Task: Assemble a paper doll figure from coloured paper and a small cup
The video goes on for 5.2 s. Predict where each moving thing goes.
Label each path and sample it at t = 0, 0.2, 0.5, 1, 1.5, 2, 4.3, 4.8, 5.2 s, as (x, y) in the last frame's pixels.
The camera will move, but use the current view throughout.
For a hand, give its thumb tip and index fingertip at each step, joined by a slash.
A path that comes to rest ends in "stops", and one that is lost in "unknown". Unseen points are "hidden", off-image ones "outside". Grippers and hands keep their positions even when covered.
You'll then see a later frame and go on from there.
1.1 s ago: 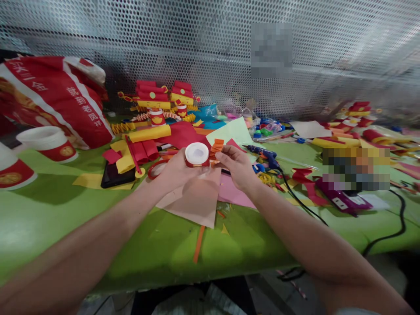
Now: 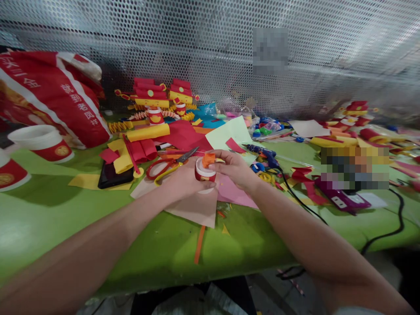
small red and white paper cup: (205, 173) (205, 173) (205, 179) (205, 179) (217, 148) (201, 150) stops
orange accordion-folded paper strip: (209, 160) (208, 160) (211, 154) (206, 150) (189, 136) (200, 148) (193, 149) stops
blue hot glue gun: (264, 154) (264, 154) (264, 154) (264, 154) (264, 154) (264, 154) hidden (265, 124) (236, 140)
left hand: (214, 184)/(207, 161) (216, 183)/(205, 153) (210, 163)/(205, 147) (207, 158)/(202, 152) (196, 146)/(187, 142) (204, 157)/(196, 155) (191, 151)/(192, 148) (192, 149)/(190, 146) (191, 148)/(189, 144)
right hand: (208, 167)/(207, 156) (208, 167)/(207, 156) (211, 163)/(210, 155) (209, 166)/(206, 150) (208, 161)/(222, 134) (215, 153)/(223, 135) unknown

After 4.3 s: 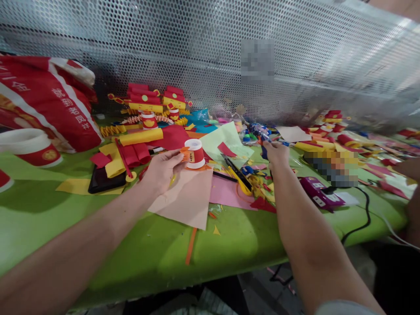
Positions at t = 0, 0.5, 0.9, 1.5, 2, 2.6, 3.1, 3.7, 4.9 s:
blue hot glue gun: hidden (250, 131) (224, 146) stops

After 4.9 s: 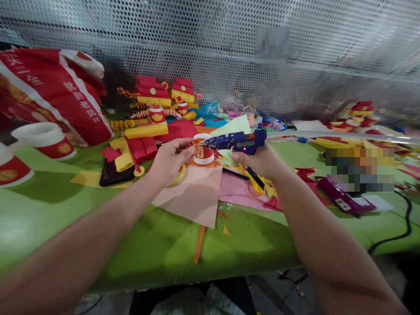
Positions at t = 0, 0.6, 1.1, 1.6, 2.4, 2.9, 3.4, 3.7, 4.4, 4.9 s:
orange accordion-folded paper strip: (197, 144) (196, 144) (197, 144) (198, 144) (197, 145) (202, 150) (207, 152) (210, 154) (208, 162) (210, 162)
blue hot glue gun: (238, 141) (238, 141) (238, 140) (238, 140) (280, 130) (273, 150) (269, 154) stops
left hand: (199, 149)/(195, 143) (199, 149)/(195, 143) (200, 149)/(196, 144) (201, 148)/(195, 145) (199, 146)/(195, 142) (201, 151)/(201, 147) (206, 155)/(207, 150) (210, 157)/(210, 153) stops
right hand: (225, 157)/(231, 156) (227, 156)/(229, 151) (225, 156)/(232, 154) (225, 156)/(233, 155) (272, 120)/(263, 134) (271, 141)/(271, 152) (268, 139)/(266, 143) (219, 158)/(214, 147) (212, 170)/(205, 160) (212, 164)/(209, 161)

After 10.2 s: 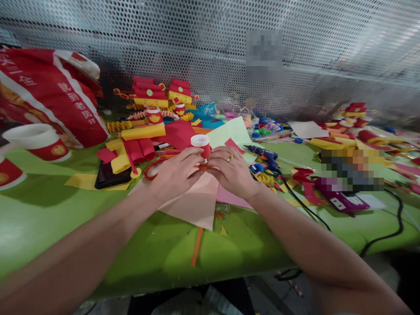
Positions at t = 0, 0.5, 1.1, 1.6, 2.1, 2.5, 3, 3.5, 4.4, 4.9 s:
small red and white paper cup: (201, 145) (201, 145) (201, 145) (201, 145) (201, 145) (201, 145) (201, 149) (203, 150) (204, 176) (205, 177)
orange accordion-folded paper strip: (204, 167) (205, 167) (205, 166) (207, 162) (207, 158) (207, 157) (219, 151) (221, 148) (210, 158) (209, 157)
left hand: (201, 169)/(202, 166) (201, 168)/(203, 166) (200, 168)/(203, 163) (208, 169)/(206, 150) (208, 172)/(208, 149) (208, 172)/(208, 148) (201, 160)/(195, 141) (208, 151)/(195, 127) (207, 179)/(200, 164) (201, 175)/(202, 165)
right hand: (206, 168)/(204, 168) (206, 168)/(204, 167) (205, 170)/(205, 164) (208, 168)/(205, 163) (210, 166)/(210, 149) (209, 163)/(213, 146) (218, 152)/(225, 137) (223, 147)/(230, 134) (208, 163)/(214, 142) (208, 161)/(216, 143)

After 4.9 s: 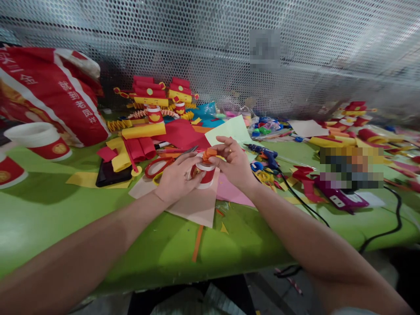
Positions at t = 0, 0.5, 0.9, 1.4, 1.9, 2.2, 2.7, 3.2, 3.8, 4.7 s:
left hand: (201, 173)/(202, 163) (202, 174)/(200, 164) (199, 167)/(198, 157) (209, 155)/(209, 160) (209, 157)/(204, 149) (206, 158)/(202, 154) (205, 158)/(203, 153) (199, 168)/(200, 162) (197, 170)/(204, 166) (195, 169)/(203, 169)
right hand: (208, 159)/(216, 141) (210, 161)/(215, 140) (210, 161)/(214, 140) (211, 164)/(213, 145) (213, 159)/(219, 128) (211, 158)/(211, 134) (209, 160)/(209, 137) (209, 160)/(211, 135) (209, 161)/(208, 139) (209, 158)/(204, 152)

